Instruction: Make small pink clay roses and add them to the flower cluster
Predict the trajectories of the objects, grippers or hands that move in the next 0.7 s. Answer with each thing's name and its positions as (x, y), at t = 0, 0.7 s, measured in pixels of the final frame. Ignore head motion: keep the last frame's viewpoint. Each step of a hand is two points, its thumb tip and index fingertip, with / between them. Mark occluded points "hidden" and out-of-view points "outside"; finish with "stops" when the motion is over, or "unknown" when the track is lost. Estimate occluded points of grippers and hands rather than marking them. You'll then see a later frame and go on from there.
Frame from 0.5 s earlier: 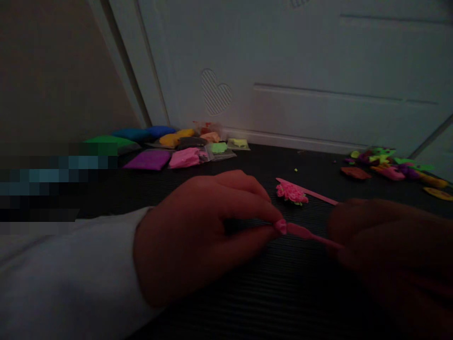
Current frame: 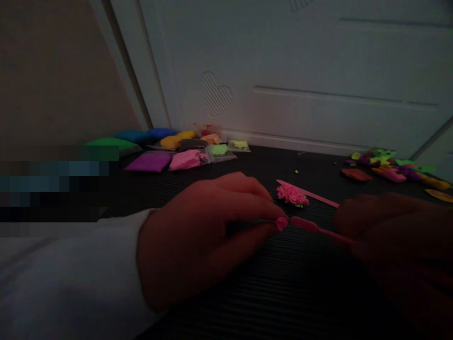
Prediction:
right hand: (346, 256)/(351, 276) (370, 273)/(351, 286)

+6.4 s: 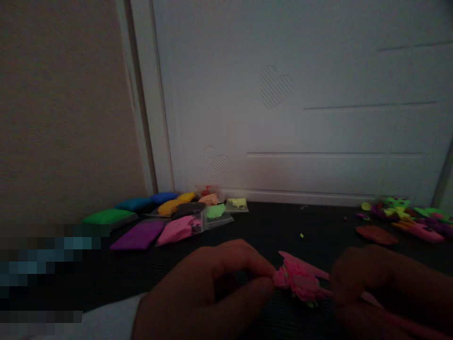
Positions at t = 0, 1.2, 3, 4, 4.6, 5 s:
small pink clay rose: (279, 279) outside outside (266, 287) (263, 277) (265, 278)
pink paddle-tipped sculpting tool: (382, 308) (422, 324) outside outside outside outside
left hand: (278, 282)/(270, 307) outside outside (280, 298)/(254, 277) (283, 295)/(257, 269) (287, 290)/(260, 272)
right hand: (331, 312)/(337, 325) (345, 302)/outside outside outside outside (352, 315)/outside

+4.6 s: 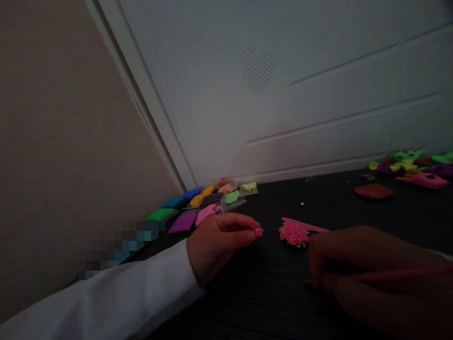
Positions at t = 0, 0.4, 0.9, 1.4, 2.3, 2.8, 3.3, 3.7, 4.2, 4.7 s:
small pink clay rose: (259, 231) (260, 231) (263, 238) (273, 246) (283, 249) (284, 252) (284, 251) (283, 253) (285, 255) (284, 257)
pink paddle-tipped sculpting tool: (386, 276) (384, 254) (386, 258) (369, 251) (393, 273) (388, 284) (404, 292) (401, 292) (393, 290) (387, 286)
left hand: (269, 238)/(257, 228) (270, 235)/(259, 229) (275, 240)/(265, 235) (285, 249)/(274, 244) (295, 251)/(283, 242) (301, 255)/(287, 245) (298, 259)/(286, 245) (297, 256)/(284, 245) (300, 258)/(285, 249) (299, 260)/(287, 251)
right hand: (336, 279)/(328, 301) (312, 243)/(321, 279) (309, 250)/(334, 294) (301, 232)/(332, 279) (331, 261)/(329, 278) (329, 263)/(327, 281) (337, 268)/(333, 292) (337, 266)/(333, 294) (341, 273)/(335, 301) (338, 273)/(332, 291)

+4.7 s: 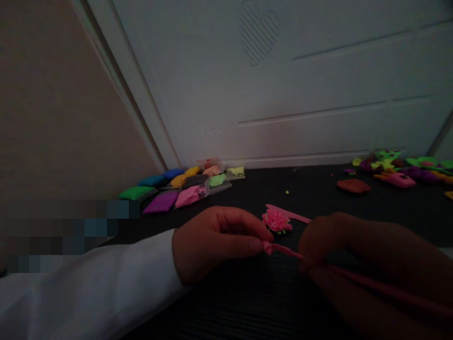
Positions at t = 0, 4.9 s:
left hand: (283, 253)/(270, 242) (274, 255)/(279, 251)

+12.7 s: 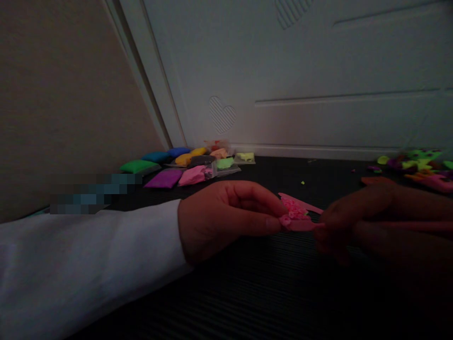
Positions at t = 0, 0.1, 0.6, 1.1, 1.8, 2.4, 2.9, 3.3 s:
small pink clay rose: (285, 221) (285, 221) (284, 219) (281, 206) (285, 208) (282, 201) stops
pink paddle-tipped sculpting tool: (379, 227) (379, 227) (378, 226) (354, 273) (324, 333) stops
pink clay flower cluster: (296, 211) (296, 211) (296, 211) (296, 211) (296, 211) (294, 212) (297, 217) (303, 220)
left hand: (295, 232)/(288, 212) (297, 233)/(287, 212) (295, 233)/(286, 215) (302, 210)/(283, 205) (303, 216)/(285, 196) (305, 213)/(279, 200) (302, 213)/(279, 199) (293, 217)/(281, 202)
right hand: (343, 295)/(306, 233) (342, 277)/(308, 231) (353, 237)/(329, 235) unknown

